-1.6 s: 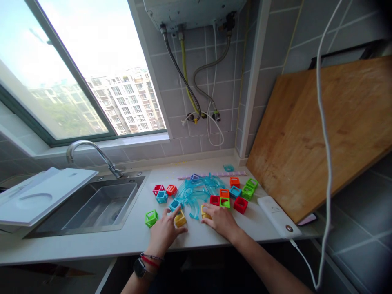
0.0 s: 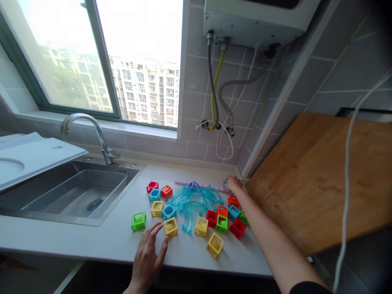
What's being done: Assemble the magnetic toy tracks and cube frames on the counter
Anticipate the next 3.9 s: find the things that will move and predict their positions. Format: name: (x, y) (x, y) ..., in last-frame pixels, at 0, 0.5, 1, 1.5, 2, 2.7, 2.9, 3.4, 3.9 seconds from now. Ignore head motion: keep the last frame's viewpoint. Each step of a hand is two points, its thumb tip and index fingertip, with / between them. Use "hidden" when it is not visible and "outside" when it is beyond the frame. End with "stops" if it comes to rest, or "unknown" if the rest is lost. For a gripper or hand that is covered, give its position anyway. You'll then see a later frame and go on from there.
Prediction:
long pink track strip: (205, 187) (205, 187) (205, 187) (210, 177) (198, 175) (191, 169) (193, 175) (218, 168) (212, 196)
left hand: (165, 239)/(163, 225) (165, 241)/(165, 227) (165, 242)/(165, 229) (162, 238)/(158, 222) (192, 181)/(191, 177) (186, 166)/(190, 183) (188, 168)/(189, 181) (201, 183)/(194, 190) (198, 206)/(193, 224)
right hand: (222, 180)/(225, 178) (222, 175)/(223, 178) (222, 176)/(223, 174) (217, 181)/(217, 177) (209, 178)/(209, 173) (200, 182)/(195, 179) (200, 189)/(197, 180) (209, 172)/(212, 171) (208, 209)/(208, 201)

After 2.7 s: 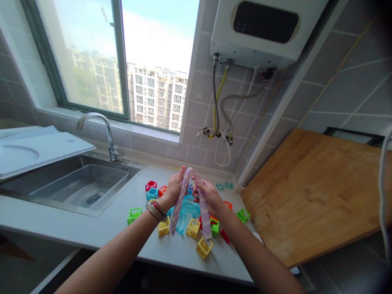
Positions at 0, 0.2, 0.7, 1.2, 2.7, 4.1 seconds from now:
long pink track strip: (190, 172) (191, 178) (215, 173) (207, 200) (227, 196) (218, 210)
left hand: (185, 167)/(187, 184) (186, 169)/(186, 182) (196, 184)/(190, 190) (191, 205)/(186, 222) (188, 216)/(184, 212) (191, 222)/(181, 235)
right hand: (196, 183)/(192, 180) (195, 189)/(193, 182) (205, 175)/(208, 175) (200, 209)/(202, 202) (213, 201)/(210, 193) (194, 220)/(195, 216)

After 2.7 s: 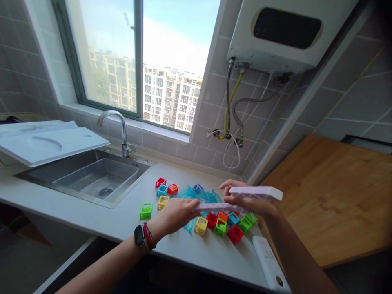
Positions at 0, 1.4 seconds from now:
long pink track strip: (236, 197) (226, 210)
left hand: (199, 213)/(195, 209) (202, 219)/(192, 231)
right hand: (225, 200)/(222, 192) (204, 218)/(205, 215)

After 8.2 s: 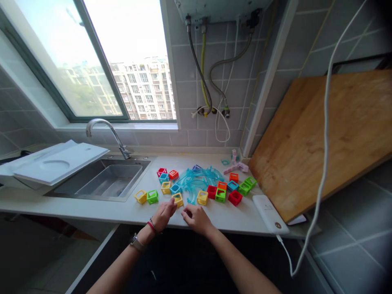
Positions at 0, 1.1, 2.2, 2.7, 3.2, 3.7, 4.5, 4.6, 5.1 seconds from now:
yellow cube frame: (178, 199) (178, 199) (177, 203) (179, 205) (177, 209) (172, 209) (176, 210) stops
yellow cube frame: (202, 198) (202, 198) (202, 198) (202, 198) (202, 198) (202, 198) (203, 199) (203, 200) (208, 209)
left hand: (175, 198)/(170, 213) (179, 208)/(171, 191) (171, 200)/(176, 195) (173, 197)/(176, 196) (171, 204)/(175, 195) (177, 208)/(177, 204) (175, 213)/(177, 206) stops
right hand: (183, 213)/(183, 216) (209, 205)/(208, 209) (180, 208)/(178, 197) (183, 210)/(179, 202) (180, 211)/(179, 202) (185, 206)/(184, 200) (207, 204)/(205, 202) (205, 204)/(206, 202) (202, 206)/(208, 211)

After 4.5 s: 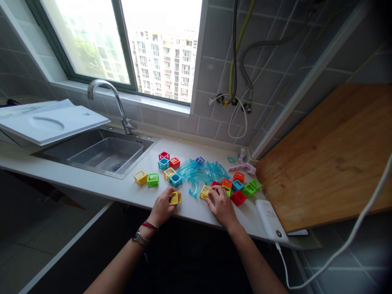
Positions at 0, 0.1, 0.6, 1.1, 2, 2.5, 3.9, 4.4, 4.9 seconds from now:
yellow cube frame: (175, 198) (175, 198) (176, 198) (177, 200) (191, 199) (190, 200) (178, 197) (181, 199) (181, 200)
yellow cube frame: (205, 193) (205, 193) (209, 204) (210, 205) (210, 200) (207, 200) (212, 202) (201, 202) (194, 202)
left hand: (174, 201)/(178, 194) (174, 201)/(178, 194) (175, 203)/(180, 193) (182, 203)/(185, 191) (197, 206)/(197, 193) (197, 208)/(196, 194) (178, 204)/(182, 192) (184, 206)/(187, 195) (184, 207)/(186, 195)
right hand: (209, 199)/(208, 197) (208, 199)/(208, 197) (205, 201)/(210, 207) (217, 210)/(213, 196) (213, 195)/(210, 194) (208, 195)/(205, 196) (213, 211)/(214, 195) (201, 210)/(201, 195) (195, 211)/(194, 195)

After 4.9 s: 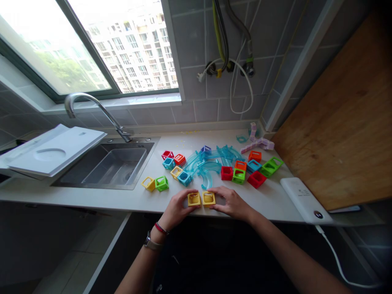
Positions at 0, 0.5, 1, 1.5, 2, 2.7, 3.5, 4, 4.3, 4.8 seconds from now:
yellow cube frame: (194, 199) (194, 200) (194, 199) (194, 199) (194, 201) (195, 201) (195, 201) (200, 192) (212, 176) (208, 180)
yellow cube frame: (209, 198) (206, 199) (206, 198) (207, 198) (206, 201) (208, 201) (207, 201) (213, 193) (222, 184) (220, 185)
yellow cube frame: (149, 184) (149, 184) (149, 184) (149, 184) (149, 184) (141, 187) (150, 186) (145, 193) (178, 199) (199, 194)
left hand: (199, 206)/(198, 193) (199, 206)/(198, 193) (203, 206)/(198, 193) (202, 207)/(198, 193) (164, 194)/(160, 185) (144, 187)/(135, 182) (158, 183)/(162, 179) (153, 197)/(150, 185) (181, 201)/(179, 186) (204, 194)/(200, 183)
right hand: (211, 208)/(207, 191) (209, 207)/(204, 192) (209, 207)/(204, 192) (209, 207)/(204, 191) (209, 209)/(205, 192) (210, 206)/(207, 193) (210, 206)/(207, 192) (216, 194)/(213, 184) (230, 179)/(221, 177) (226, 182)/(221, 177)

